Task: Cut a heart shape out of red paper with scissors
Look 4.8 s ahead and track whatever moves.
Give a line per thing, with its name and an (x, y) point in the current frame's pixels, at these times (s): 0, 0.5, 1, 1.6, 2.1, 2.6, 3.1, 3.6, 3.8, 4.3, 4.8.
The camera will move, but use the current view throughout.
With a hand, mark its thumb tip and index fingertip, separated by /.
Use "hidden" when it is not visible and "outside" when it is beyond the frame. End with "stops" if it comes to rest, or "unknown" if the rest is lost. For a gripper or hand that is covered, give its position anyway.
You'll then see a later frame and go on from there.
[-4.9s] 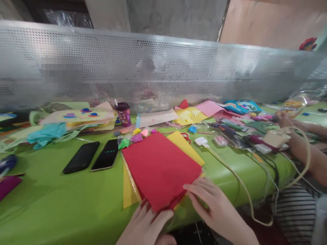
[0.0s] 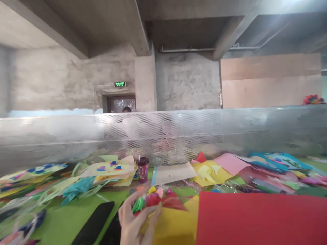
red paper sheet: hidden hidden outside (187, 244) outside outside outside outside stops
plastic pack of colored paper: (166, 221) (152, 182) (158, 156) (168, 174) (171, 174) stops
yellow paper sheet: (176, 220) (176, 220) (176, 220) (176, 220) (176, 220) (176, 220) (176, 224) (179, 227) stops
left hand: (153, 203)/(153, 200) (134, 155)/(129, 168) (146, 129)/(142, 138) (197, 173)/(194, 166) (187, 217)/(182, 198) outside/(171, 236) outside/(166, 243) outside/(166, 244) outside/(166, 243) outside/(166, 243) outside/(166, 242)

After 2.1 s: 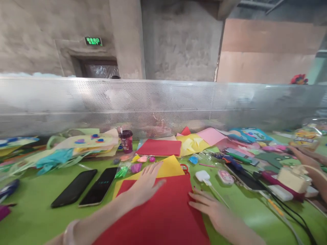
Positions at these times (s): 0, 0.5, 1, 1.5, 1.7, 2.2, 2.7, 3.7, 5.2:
red paper sheet: (156, 212) (160, 227) (150, 219) (150, 226) stops
yellow paper sheet: (156, 176) (156, 176) (157, 185) stops
left hand: (165, 179)/(163, 165) (152, 218)/(149, 193) (133, 239)/(144, 198) (133, 237)/(145, 198) (133, 235)/(145, 198) (133, 234)/(144, 197) (134, 233)/(144, 197) (135, 232)/(144, 198) (118, 189)/(123, 191)
right hand: (213, 212)/(188, 204) (191, 188)/(185, 177) (170, 160)/(168, 154) unknown

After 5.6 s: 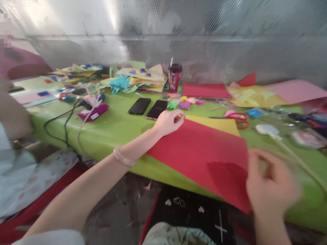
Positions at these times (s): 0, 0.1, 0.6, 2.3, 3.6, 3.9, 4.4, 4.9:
red-handled scissors: (232, 120) (232, 120) (232, 120) (230, 123) (260, 124) (272, 134) (264, 143) (262, 146)
left hand: (182, 119)/(183, 120) (183, 120)/(183, 123) (190, 135)/(192, 130) (186, 142)/(197, 133) (206, 136)/(211, 127) (207, 140)/(214, 131) (208, 144)/(219, 133) (208, 144)/(218, 133)
right hand: (246, 154)/(244, 151) (241, 155)/(238, 151) (271, 152)/(268, 153) (241, 127)/(233, 124) (251, 121)/(253, 122) (268, 134)/(269, 133) (269, 145)/(273, 148) (269, 148)/(265, 150)

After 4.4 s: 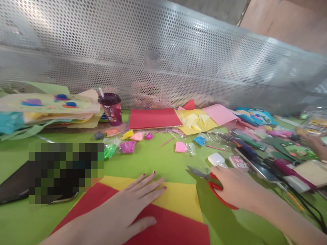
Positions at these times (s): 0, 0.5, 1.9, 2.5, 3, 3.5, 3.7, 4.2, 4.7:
red-handled scissors: (213, 182) (212, 182) (211, 182) (215, 183) (221, 193) (221, 198) (219, 200) (219, 197) (224, 201)
right hand: (217, 180)/(220, 184) (217, 182)/(215, 182) (216, 180)/(217, 184) (222, 183)/(221, 183) (228, 193)/(228, 197) (230, 197)/(228, 200) (232, 199)/(225, 200) (235, 199)/(226, 201) (233, 199)/(230, 203)

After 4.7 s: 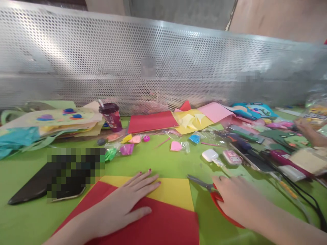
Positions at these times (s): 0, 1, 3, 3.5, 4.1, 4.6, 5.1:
red-handled scissors: (214, 191) (206, 183) (194, 173) (177, 156) (157, 162) (160, 159) (160, 159)
thin pink stick: (164, 143) (164, 143) (164, 143) (164, 143) hidden hidden (187, 135)
right hand: (223, 189)/(221, 193) (225, 187)/(217, 189) (207, 178)/(207, 181) (186, 166)/(184, 160) (160, 157)/(164, 156) (160, 142)/(161, 139) (185, 134)/(183, 134)

